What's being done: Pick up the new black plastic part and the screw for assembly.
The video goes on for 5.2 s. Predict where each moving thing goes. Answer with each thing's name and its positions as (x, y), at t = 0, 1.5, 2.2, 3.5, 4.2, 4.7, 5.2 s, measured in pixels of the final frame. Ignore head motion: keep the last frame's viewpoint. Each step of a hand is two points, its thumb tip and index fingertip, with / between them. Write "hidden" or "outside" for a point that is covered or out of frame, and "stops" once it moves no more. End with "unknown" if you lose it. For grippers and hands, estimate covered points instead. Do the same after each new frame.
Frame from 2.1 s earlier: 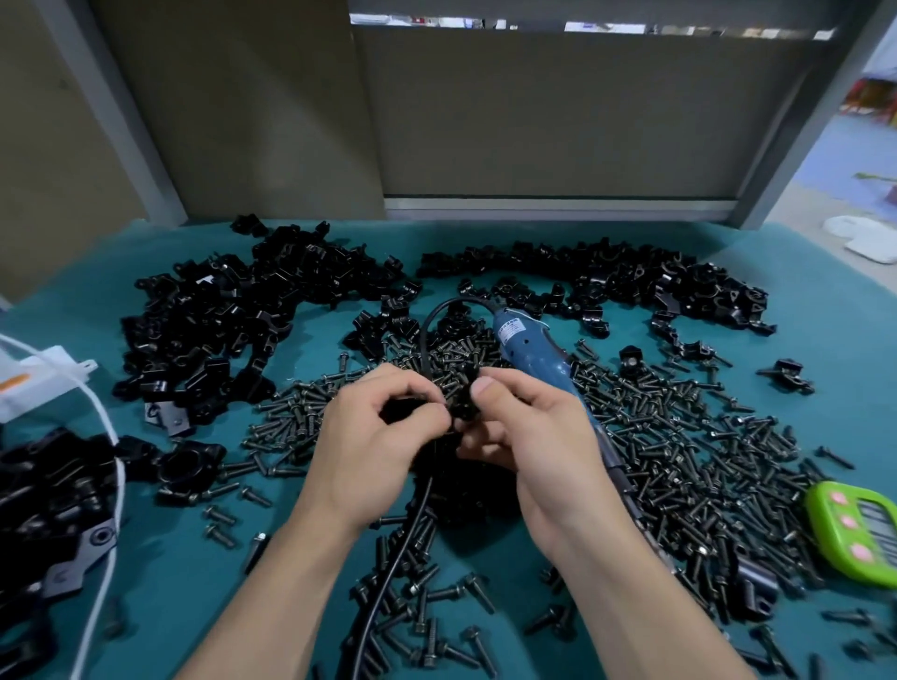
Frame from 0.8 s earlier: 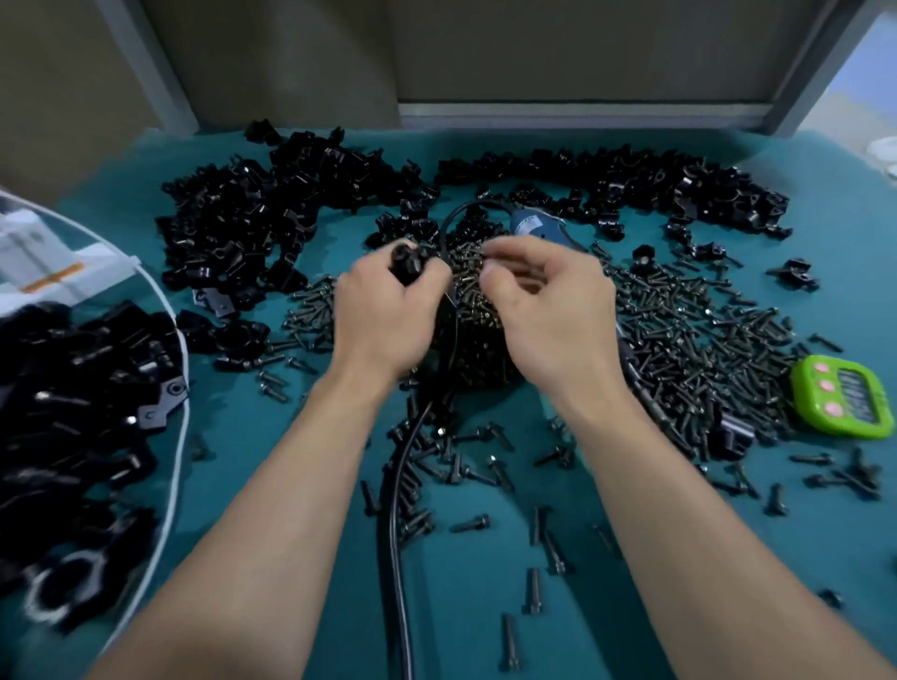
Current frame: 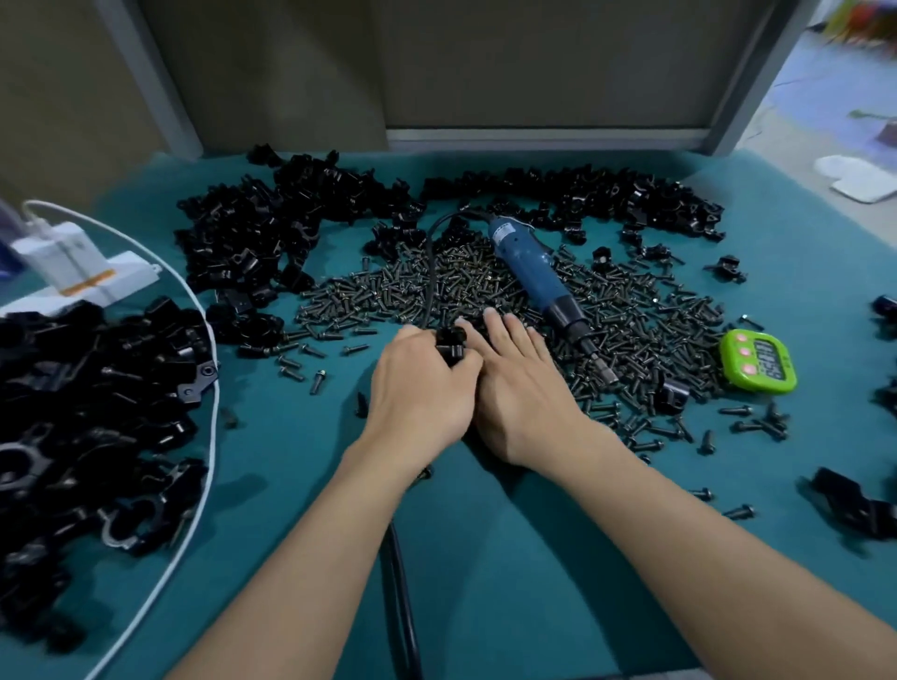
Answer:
black plastic clamp: (450, 344) (440, 281) (440, 310) (440, 305) (457, 280) stops
left hand: (464, 343)/(457, 369) (486, 274)/(455, 284) (444, 348)/(463, 275) (453, 321)/(472, 245) (456, 293)/(454, 272) (448, 281)/(456, 266) (453, 280)/(449, 266)
right hand: (464, 387)/(467, 315) (447, 283)/(451, 261) (463, 323)/(457, 306) (445, 324)/(434, 292) (447, 300)/(459, 269) (456, 304)/(449, 265) (457, 296)/(464, 269)

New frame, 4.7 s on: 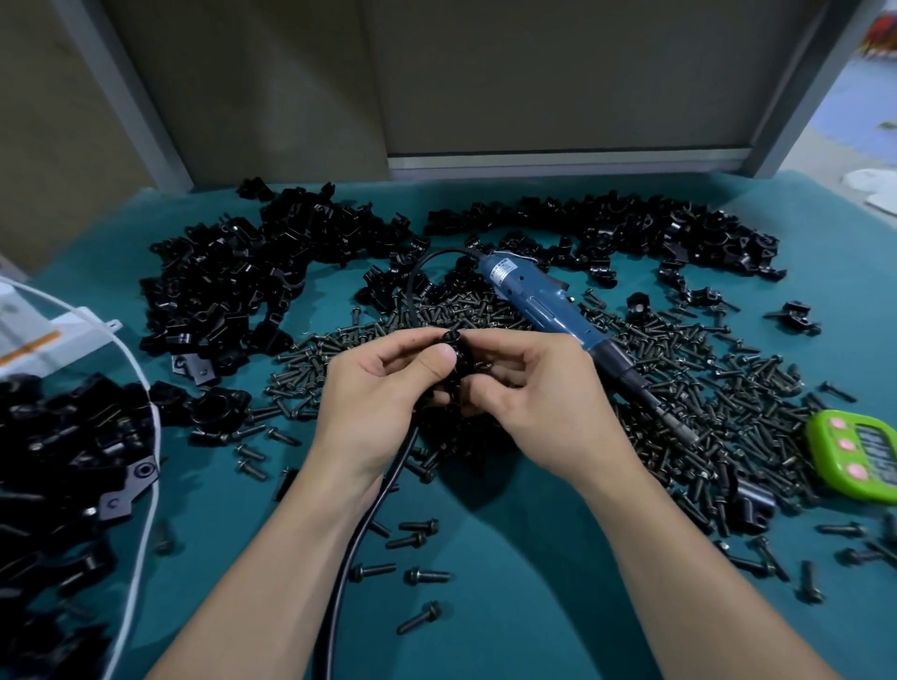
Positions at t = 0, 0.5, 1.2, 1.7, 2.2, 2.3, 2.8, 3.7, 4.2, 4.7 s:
black plastic clamp: (455, 356) (458, 354) (404, 335) (411, 334) (420, 342) (428, 350) (457, 359) (460, 366) stops
dark metal screw: hidden hidden hidden hidden hidden (488, 381) (481, 356) (480, 367) stops
left hand: (449, 352)/(458, 336) (455, 353)/(451, 331) (394, 321)/(398, 314) (400, 322)/(403, 318) (411, 332)/(416, 324) (420, 334)/(424, 322) (468, 370)/(469, 331) (474, 375)/(481, 337) (471, 381)/(469, 339) (474, 378)/(468, 339)
right hand: (460, 381)/(450, 332) (460, 374)/(468, 341) (496, 430)/(487, 425) (472, 444)/(475, 426) (482, 442)/(484, 429) (487, 399)/(490, 390) (481, 373)/(502, 354) (486, 359)/(487, 376) (486, 365)/(488, 378) (493, 362)/(491, 379)

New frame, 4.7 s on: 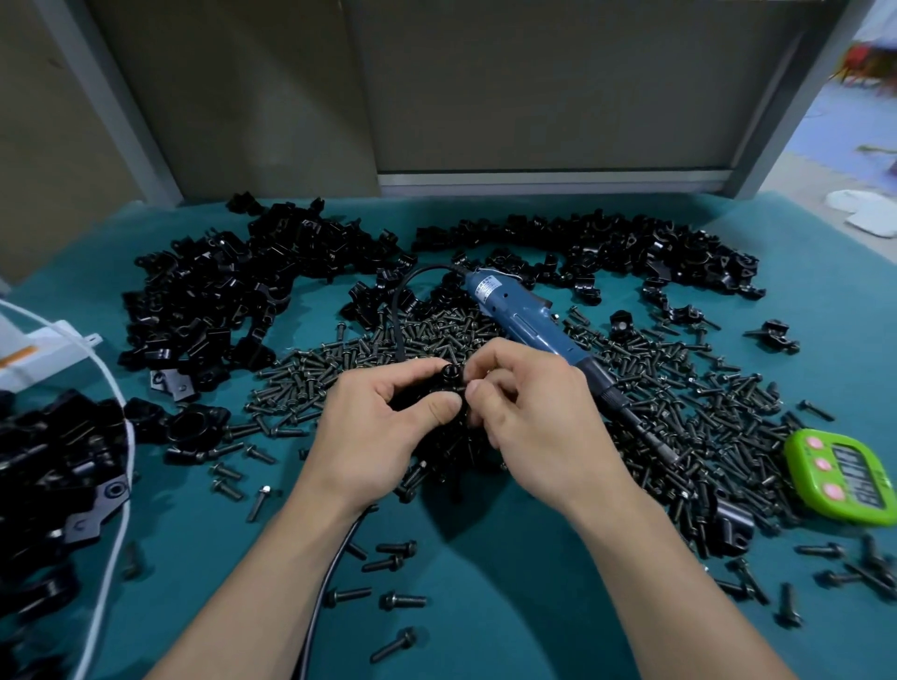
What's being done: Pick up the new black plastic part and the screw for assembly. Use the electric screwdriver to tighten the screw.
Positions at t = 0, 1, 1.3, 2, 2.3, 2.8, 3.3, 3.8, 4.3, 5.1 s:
black plastic clamp: (446, 387) (448, 393) (430, 388) (363, 344) (389, 362) (414, 377) (401, 374) (401, 378) (400, 378) (416, 406)
blue electric screwdriver: (548, 341) (548, 341) (540, 335) (568, 283) (581, 277) (590, 311) (591, 297) (585, 303) (582, 305) (601, 257)
dark metal screw: (462, 388) hidden hidden hidden hidden (434, 375) (421, 373) (419, 377) (418, 377) hidden
left hand: (455, 395)/(449, 356) (466, 400)/(459, 363) (453, 388)/(439, 357) (349, 337)/(345, 321) (389, 354)/(365, 326) (427, 382)/(409, 343) (419, 385)/(402, 351) (420, 388)/(400, 349) (420, 388)/(402, 351) (424, 384)/(433, 396)
right hand: (474, 380)/(471, 396) (472, 370)/(492, 418) (554, 326)/(582, 318) (560, 305)/(540, 295) (553, 266)/(556, 249) (550, 286)/(573, 287) (541, 277)/(563, 279) (534, 283)/(557, 282) (531, 287)/(555, 285) (545, 253)/(557, 215)

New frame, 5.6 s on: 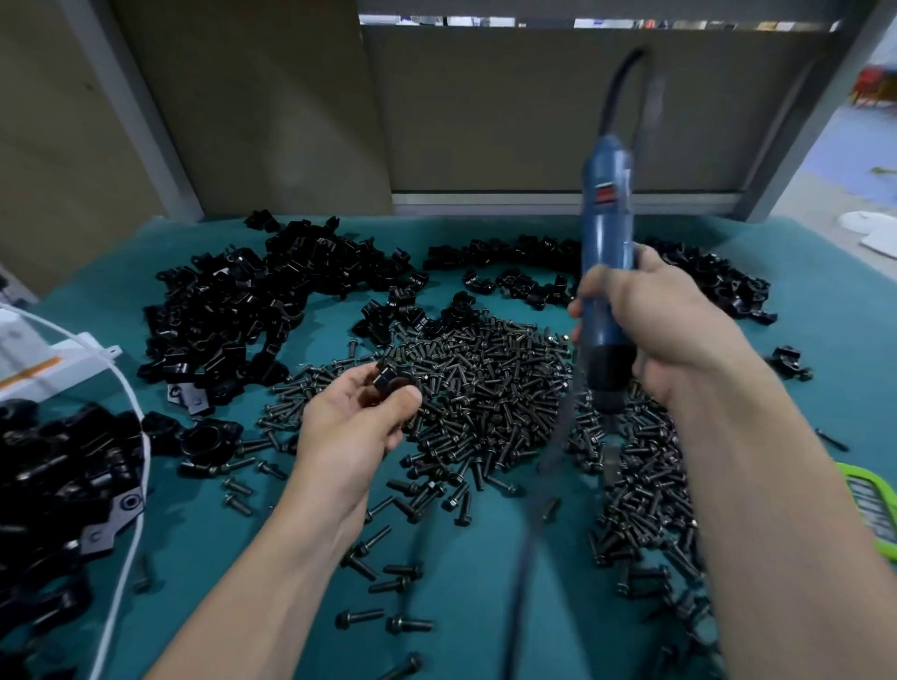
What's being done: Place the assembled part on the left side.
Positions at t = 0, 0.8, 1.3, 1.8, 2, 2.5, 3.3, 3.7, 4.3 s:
black plastic clamp: (392, 383) (369, 377) (379, 379) (394, 380) (398, 376) (431, 392) (439, 407) stops
blue electric screwdriver: (608, 292) (557, 366) stops
dark metal screw: hidden hidden hidden hidden hidden (470, 379) (464, 385) (464, 392) (465, 397)
left hand: (411, 391)/(395, 369) (402, 382)/(393, 356) (406, 373)/(406, 364) (430, 399)/(419, 361) (435, 401)/(424, 360) (471, 420)/(460, 382) (474, 439)/(462, 396) (471, 438)/(468, 399) (466, 433)/(466, 393)
right hand: (577, 291)/(594, 257) (502, 402)/(477, 400) (476, 452)/(480, 440) (479, 467)/(473, 451) (468, 447)/(478, 439) (479, 388)/(490, 377) (465, 364)/(496, 425) (472, 376)/(485, 419) (472, 387)/(479, 413)

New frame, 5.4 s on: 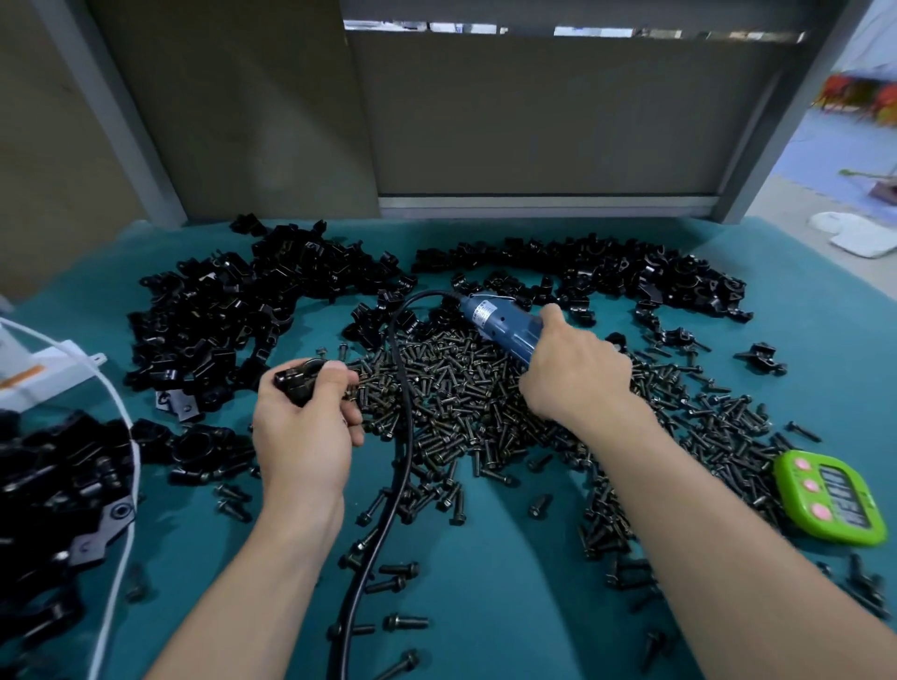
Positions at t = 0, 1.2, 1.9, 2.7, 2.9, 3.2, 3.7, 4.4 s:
black plastic clamp: (301, 380) (422, 431) (424, 436) (430, 436) (431, 435) (428, 435) (433, 444) (424, 430)
blue electric screwdriver: (540, 353) (614, 361) (606, 352) (602, 356) (602, 355) (605, 349) (616, 336) (610, 342)
left hand: (327, 366)/(321, 364) (438, 459)/(420, 451) (439, 460)/(419, 451) (454, 454)/(448, 440) (454, 456)/(450, 440) (455, 460)/(450, 439) (461, 470)/(454, 434) (447, 478)/(429, 453)
right hand: (534, 370)/(545, 324) (573, 325)/(585, 331) (553, 328)/(571, 328) (554, 329)/(573, 328) (554, 330)/(572, 329) (554, 328)/(575, 323) (571, 320)/(581, 297) (594, 305)/(574, 295)

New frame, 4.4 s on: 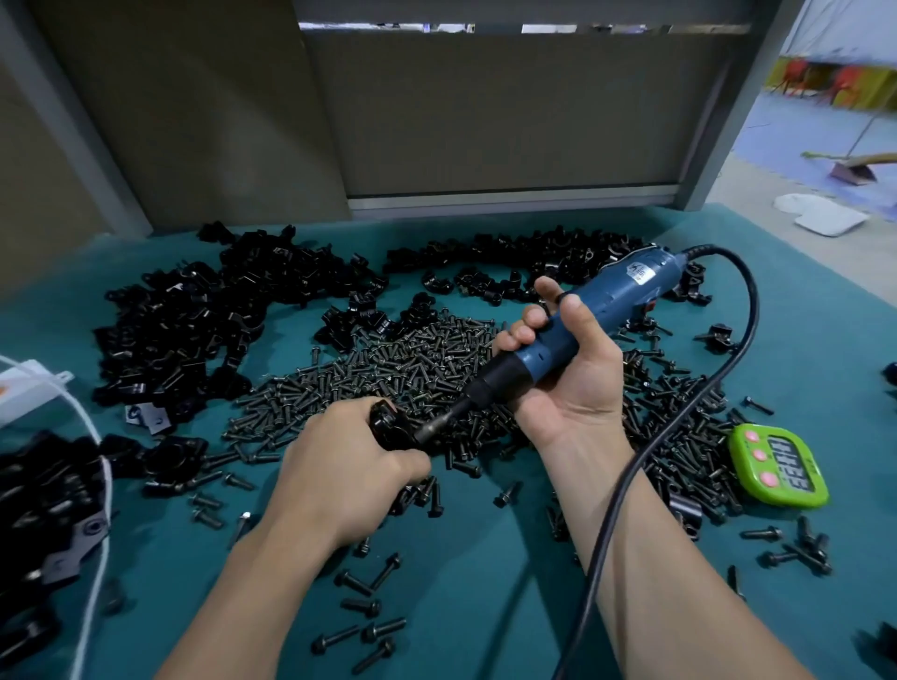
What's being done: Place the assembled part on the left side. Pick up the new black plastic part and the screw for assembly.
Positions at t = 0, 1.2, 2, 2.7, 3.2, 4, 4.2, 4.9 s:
black plastic clamp: (394, 428) (365, 389) (387, 392) (364, 360) outside hidden hidden hidden
blue electric screwdriver: (566, 332) (570, 324) (510, 357) stops
left hand: (418, 472)/(400, 450) (381, 396)/(393, 381) (363, 429)/(377, 344) (368, 375)/(361, 328) outside outside (234, 414)/(197, 360) (303, 381)/(267, 346)
right hand: (550, 298)/(532, 289) (544, 311)/(563, 293) (395, 343)/(402, 371) (378, 366)/(373, 347) outside (206, 382)/(155, 353) (290, 362)/(271, 304) (340, 311)/(338, 263)

